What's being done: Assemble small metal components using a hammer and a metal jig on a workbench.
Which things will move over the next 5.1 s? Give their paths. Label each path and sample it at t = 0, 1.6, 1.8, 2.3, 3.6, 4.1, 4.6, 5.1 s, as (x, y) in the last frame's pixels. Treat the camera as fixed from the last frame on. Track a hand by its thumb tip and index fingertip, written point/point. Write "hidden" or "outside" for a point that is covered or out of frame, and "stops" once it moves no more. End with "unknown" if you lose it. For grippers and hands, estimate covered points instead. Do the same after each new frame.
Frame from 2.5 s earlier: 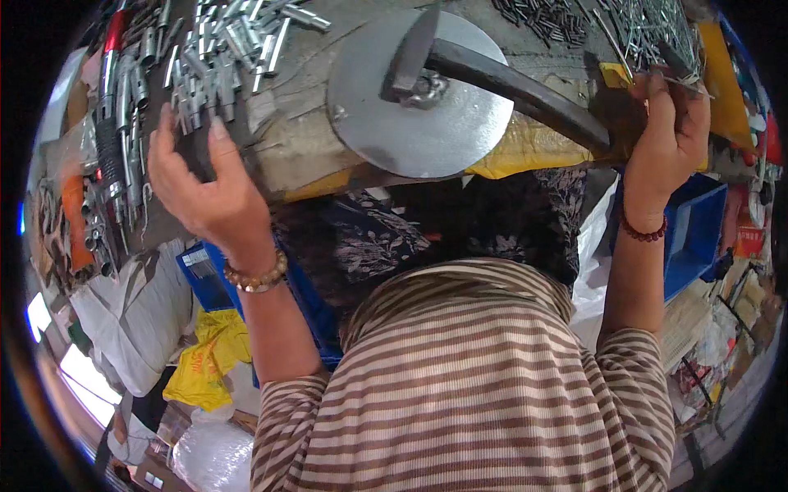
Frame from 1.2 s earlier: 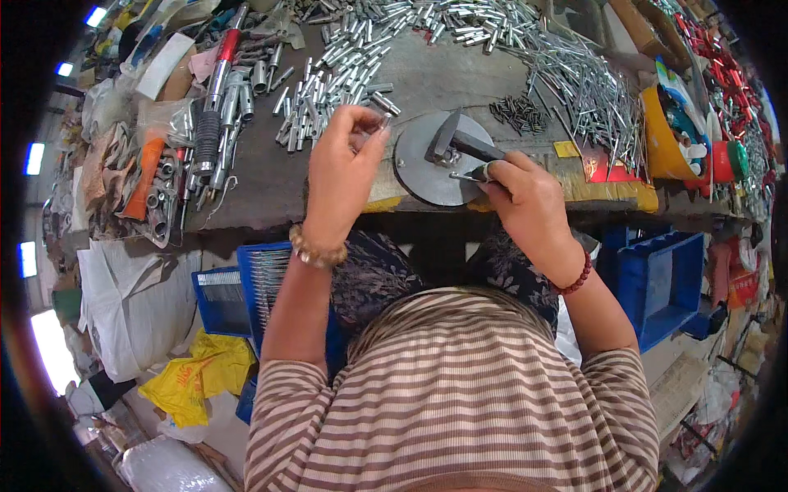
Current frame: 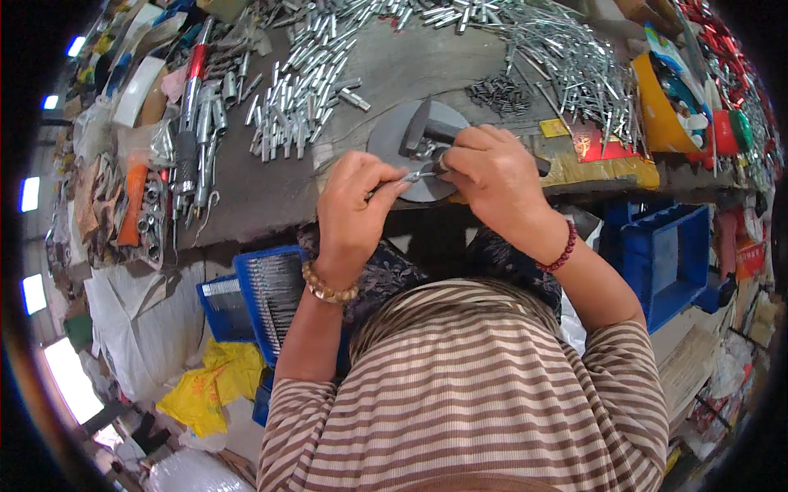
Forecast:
hammer with dark handle: (446, 133) (446, 133) (446, 133) (446, 133) (451, 168) (454, 159) (449, 123) (448, 119)
thin metal rod: (430, 175) (425, 177) (418, 172) hidden hidden (440, 173) (450, 171) (434, 175)
left hand: (398, 187)/(397, 174) (403, 188)/(400, 180) (402, 183)/(398, 180) (417, 169)/(412, 171) (398, 183)/(395, 173) stops
right hand: (452, 176)/(453, 168) (433, 174)/(433, 160) (430, 169)/(429, 154) (454, 147)/(447, 129) (487, 194)/(477, 180) (490, 189)/(477, 177) (480, 146)/(474, 121) (453, 177)/(454, 165)

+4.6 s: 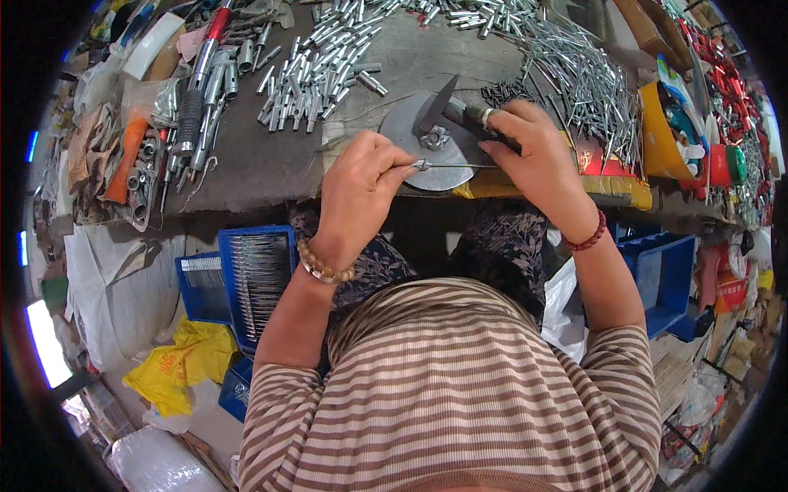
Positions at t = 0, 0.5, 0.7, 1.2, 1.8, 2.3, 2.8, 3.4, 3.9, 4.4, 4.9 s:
hammer with dark handle: (465, 119) (466, 115) (466, 115) (466, 115) (466, 115) (466, 115) (466, 115) (481, 122) (476, 162) (462, 139) (464, 131)
thin metal rod: (459, 166) (443, 167) (443, 166) (438, 166) (446, 169) (437, 166) (449, 168) (462, 170) (452, 166) (453, 172) (436, 205)
right hand: (491, 146)/(490, 121) (461, 172)/(465, 160) (464, 169)/(466, 159) (459, 168)/(462, 157) (449, 150)/(444, 134) (443, 156)/(438, 131) (416, 170)/(398, 148) (509, 148)/(510, 120) (507, 205)/(497, 190) (497, 167)/(491, 146) (448, 233)/(453, 222)

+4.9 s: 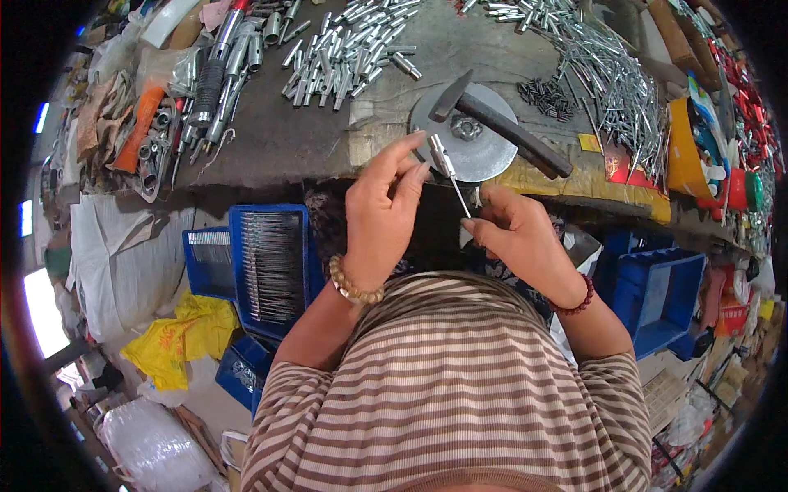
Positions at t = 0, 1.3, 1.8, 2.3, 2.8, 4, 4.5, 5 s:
silver metal socket: (440, 153) (253, 316) hidden hidden hidden hidden hidden hidden
thin metal rod: (461, 197) (271, 316) hidden hidden hidden hidden hidden hidden
silver metal socket: hidden hidden hidden hidden hidden (454, 144) (431, 151) (439, 153)
thin metal rod: hidden hidden hidden hidden hidden (489, 145) (467, 157) (469, 156)
left hand: (425, 172)/(424, 138) (259, 316)/(252, 317) (247, 314)/(242, 316) (207, 221)/(216, 226) (349, 98)/(336, 88) (454, 153)/(448, 145) (432, 160)/(426, 148) (429, 158)/(425, 148)
right hand: (471, 226)/(476, 216) (425, 228)/(418, 214) (430, 226)/(422, 217) (413, 244)/(409, 237) (424, 241)/(435, 235) (516, 155)/(517, 140) (495, 167)/(499, 156) (495, 165)/(493, 154)

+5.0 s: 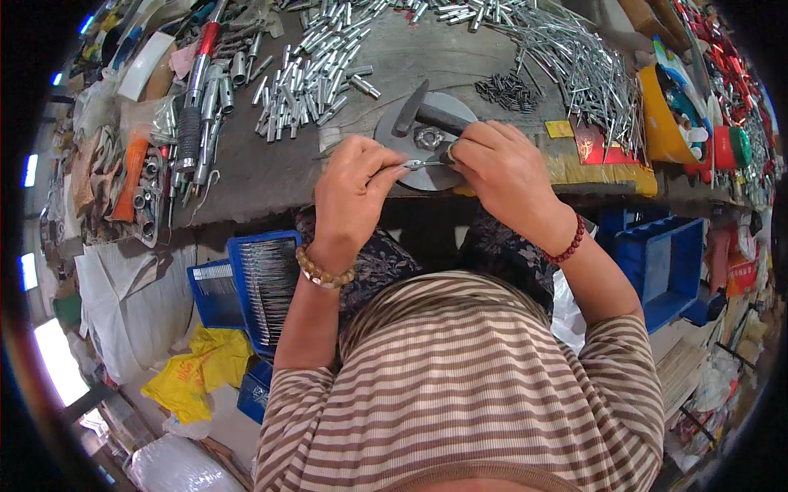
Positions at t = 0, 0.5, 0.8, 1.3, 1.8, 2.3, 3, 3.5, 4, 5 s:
hammer with dark handle: (449, 123) (449, 123) (449, 123) (449, 123) (449, 123) (449, 123) (449, 123) (468, 136) (474, 155) (459, 124)
thin metal rod: (438, 164) (448, 166) (447, 164) (452, 162) (424, 166) (426, 164) (443, 163) (455, 162) (449, 164) (430, 209)
left hand: (401, 172)/(396, 163) (396, 176)/(394, 167) (394, 177)/(396, 165) (397, 174)/(399, 163) (399, 172)/(399, 162) (404, 173)/(398, 166) (403, 172)/(401, 164) (401, 170)/(400, 161) (400, 170)/(399, 162) (398, 189)/(378, 155)
right hand: (465, 168)/(461, 159) (506, 137)/(513, 126) (532, 125)/(546, 116) (504, 136)/(519, 123) (434, 170)/(437, 155) (434, 168)/(437, 150) (443, 176)/(438, 160) (504, 170)/(498, 148) (507, 194)/(490, 177) (438, 235)/(444, 227)

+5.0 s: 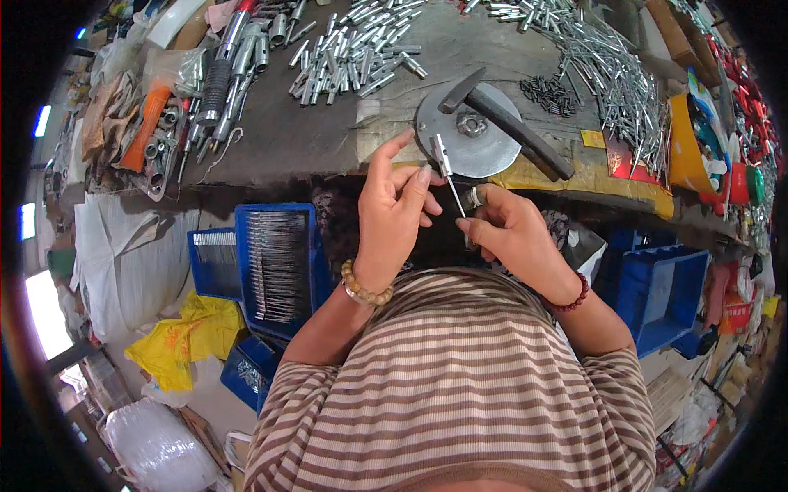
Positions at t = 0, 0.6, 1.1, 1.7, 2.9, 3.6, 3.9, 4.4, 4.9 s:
silver metal socket: (441, 154) (287, 190) (256, 219) hidden hidden hidden hidden hidden hidden
thin metal rod: (457, 198) (324, 222) hidden hidden hidden hidden hidden hidden hidden
left hand: (428, 173)/(411, 136) (298, 200)/(276, 190) (259, 217)/(251, 223) (214, 199)/(218, 197) (433, 155)/(424, 144) (434, 158)/(432, 146) stops
right hand: (462, 225)/(468, 219) (488, 167)/(484, 149) (487, 158)/(480, 141) (481, 173)/(474, 168) (577, 98)/(580, 73) (505, 173)/(511, 168) (508, 169)/(510, 162) (505, 161)/(504, 157) (490, 169)/(491, 164)

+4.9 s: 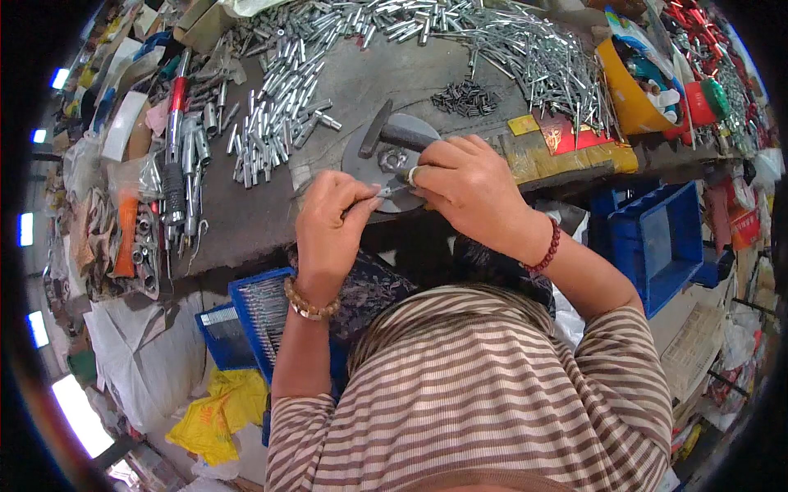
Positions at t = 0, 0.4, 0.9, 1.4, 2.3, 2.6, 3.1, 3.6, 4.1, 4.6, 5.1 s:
hammer with dark handle: (412, 138) (412, 138) (412, 138) (412, 138) (412, 138) (422, 139) (427, 174) (421, 154) stops
silver metal socket: (379, 193) (379, 194) (385, 191) (384, 189) (383, 188) (381, 191) (381, 189) (384, 195) (383, 193) (273, 254) (255, 287)
thin metal rod: (401, 188) (420, 181) (423, 177) (394, 188) (413, 180) (419, 178) (405, 182) (416, 198) (408, 228) (315, 276) hidden
left hand: (372, 203)/(369, 193) (370, 206)/(369, 193) (376, 200)/(374, 191) (376, 200)/(373, 193) (377, 198)/(369, 193) (375, 200)/(368, 192) (373, 199)/(367, 191) (377, 204)/(374, 190) (371, 217)/(349, 185) (283, 265)/(265, 256) (262, 283)/(252, 287)
right hand: (426, 192)/(423, 188) (492, 121)/(503, 108) (496, 114)/(505, 100) (404, 189)/(404, 180) (407, 184)/(400, 175) (455, 155)/(446, 132) (469, 204)/(451, 188) (446, 202)/(445, 188) (420, 254)/(429, 245) (408, 262)/(394, 239) (420, 252)/(411, 241)

